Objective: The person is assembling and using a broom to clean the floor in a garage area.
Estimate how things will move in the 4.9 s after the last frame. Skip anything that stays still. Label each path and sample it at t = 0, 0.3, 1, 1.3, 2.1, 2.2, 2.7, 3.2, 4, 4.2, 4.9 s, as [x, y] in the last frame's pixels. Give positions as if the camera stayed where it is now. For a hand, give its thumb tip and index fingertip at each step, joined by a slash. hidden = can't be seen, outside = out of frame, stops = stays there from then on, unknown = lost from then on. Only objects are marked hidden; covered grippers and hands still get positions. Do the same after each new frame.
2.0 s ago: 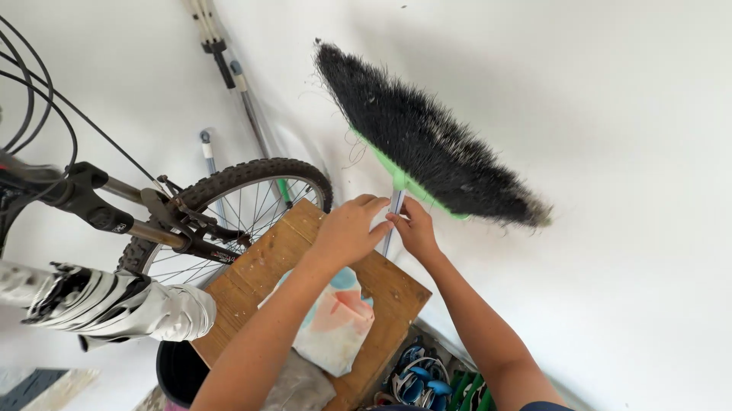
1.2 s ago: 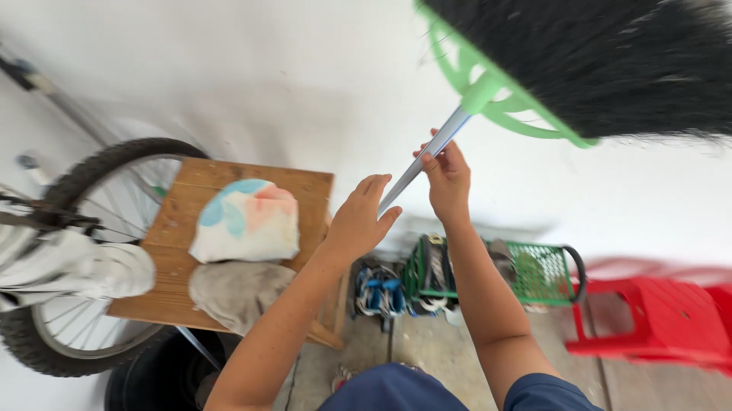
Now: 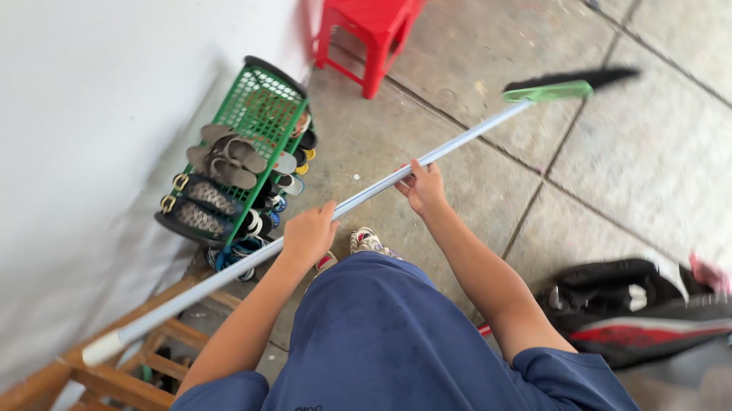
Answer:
broom with green head and black bristles: [403, 174] [426, 141] [492, 115] [501, 116] outside outside outside outside outside outside outside
left hand: [339, 224]/[334, 207] [363, 207]/[359, 202] [459, 146]/[462, 137] [472, 147]/[473, 139] [543, 23]/[541, 26] [557, 15]/[555, 18] outside outside outside outside outside
right hand: [414, 161]/[416, 160] [391, 188]/[393, 181] [476, 136]/[479, 134] [499, 147]/[497, 145] [585, 11]/[578, 10] [594, 6]/[587, 4] outside outside outside outside outside

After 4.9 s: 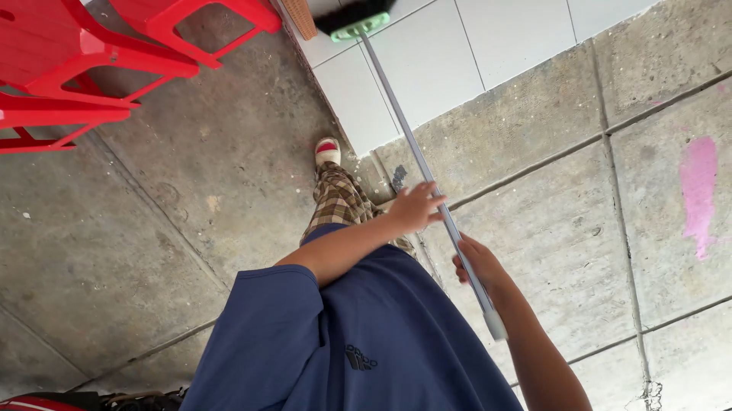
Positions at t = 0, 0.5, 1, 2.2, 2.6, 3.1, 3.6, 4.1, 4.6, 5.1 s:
broom with green head and black bristles: [407, 135] [411, 161] [415, 171] [482, 160] [397, 33] [394, 22] [502, 169] [492, 158] [544, 227] [471, 167]
left hand: [447, 219]/[448, 197] [451, 222]/[457, 212] [433, 200]/[428, 200] [486, 201]/[492, 200] [396, 72]/[406, 73] [402, 87]/[408, 64] [509, 224]/[517, 212] [485, 198]/[492, 189] [525, 256]/[532, 248] [459, 183]/[463, 174]
right hand: [460, 244]/[454, 232] [487, 257]/[471, 235] [477, 261]/[471, 274] [585, 297]/[558, 297] [450, 162]/[447, 156] [429, 147]/[431, 138] [625, 321]/[590, 325] [588, 304]/[556, 300] [636, 390]/[600, 392] [557, 284]/[534, 288]

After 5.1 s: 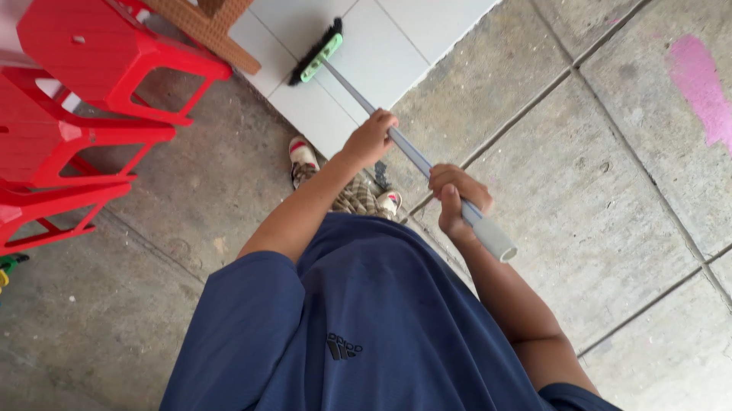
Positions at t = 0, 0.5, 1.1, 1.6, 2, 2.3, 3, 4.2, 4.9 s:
broom with green head and black bristles: [373, 112] [379, 127] [391, 126] [393, 35] outside outside outside outside outside
left hand: [393, 140]/[394, 130] [400, 157]/[401, 143] [405, 152]/[408, 137] [419, 83]/[418, 67] [439, 42]/[436, 23] [569, 22]/[570, 2] [518, 44]/[502, 26] [538, 98]/[526, 98] [537, 62]/[521, 60]
right hand: [449, 181]/[439, 195] [464, 203]/[454, 216] [475, 199]/[465, 212] [530, 66]/[511, 96] outside/[551, 8] outside outside outside outside

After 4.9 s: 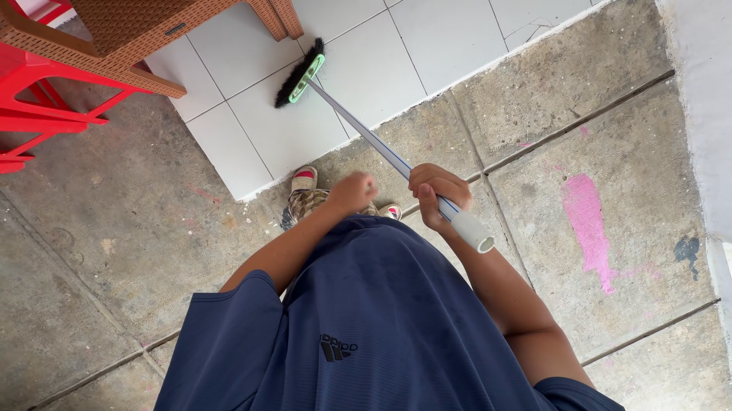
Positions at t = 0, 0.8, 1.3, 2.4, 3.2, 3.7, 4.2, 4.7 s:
broom with green head and black bristles: [361, 129] [406, 99] outside [420, 47] [400, 111] [518, 114] [463, 82] [533, 95]
left hand: [378, 193]/[371, 184] [407, 126]/[417, 114] [395, 42]/[401, 33] [432, 97]/[444, 84] [417, 141]/[408, 136] [529, 151]/[515, 150] [475, 125]/[455, 124] [539, 135]/[525, 136]
right hand: [418, 179]/[418, 198] [476, 198]/[468, 204] [443, 97]/[445, 92] [509, 133]/[507, 139] [489, 196]/[495, 203] [618, 215]/[627, 226] [580, 187]/[580, 200] [629, 176]/[629, 197]

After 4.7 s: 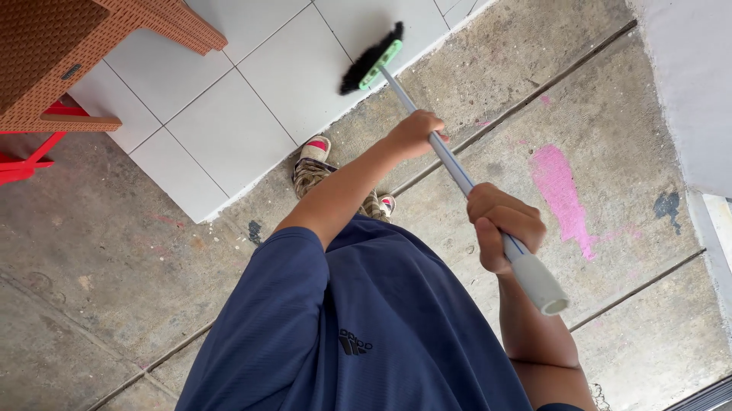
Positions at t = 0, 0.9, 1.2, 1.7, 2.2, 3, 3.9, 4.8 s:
broom with green head and black bristles: [414, 112] [458, 131] [450, 120] [316, 21] outside outside [522, 32] outside
left hand: [449, 140]/[435, 143] [475, 162]/[456, 161] [459, 147]/[452, 149] [341, 64]/[343, 64] outside [426, 46]/[411, 50] [518, 79]/[502, 82] outside
right hand: [481, 216]/[487, 236] [505, 252]/[512, 270] [556, 268]/[542, 277] [420, 124]/[413, 121] [354, 26]/[355, 19] [525, 49]/[521, 68] [679, 98]/[669, 119] [582, 19]/[574, 21]

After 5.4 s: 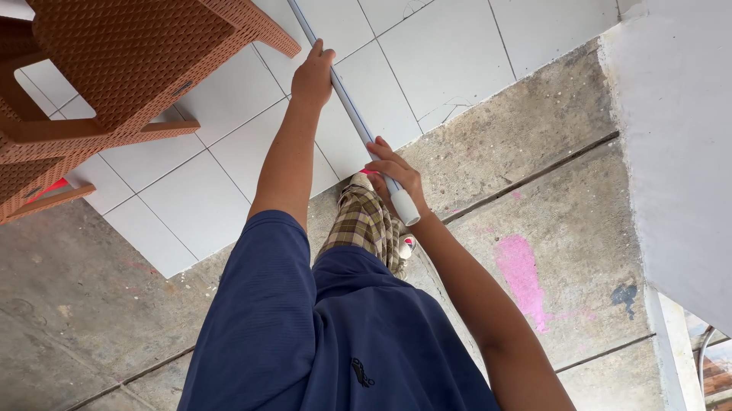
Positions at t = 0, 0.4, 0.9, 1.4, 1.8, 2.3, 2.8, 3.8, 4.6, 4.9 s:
broom with green head and black bristles: [313, 41] [337, 61] [474, 238] [523, 299] [506, 260] [542, 276] [399, 49] [508, 68] [598, 226] [603, 237]
left hand: [331, 73]/[329, 59] [361, 93]/[353, 87] [474, 233]/[469, 229] [517, 284]/[500, 274] [504, 250]/[488, 248] [534, 270]/[517, 260] [421, 83]/[411, 79] [501, 111]/[490, 108] [568, 224]/[547, 223] [575, 231]/[557, 232]
right hand: [365, 174]/[365, 169] [391, 198]/[391, 201] outside outside outside outside [506, 206]/[505, 202] [605, 231]/[591, 237] outside outside

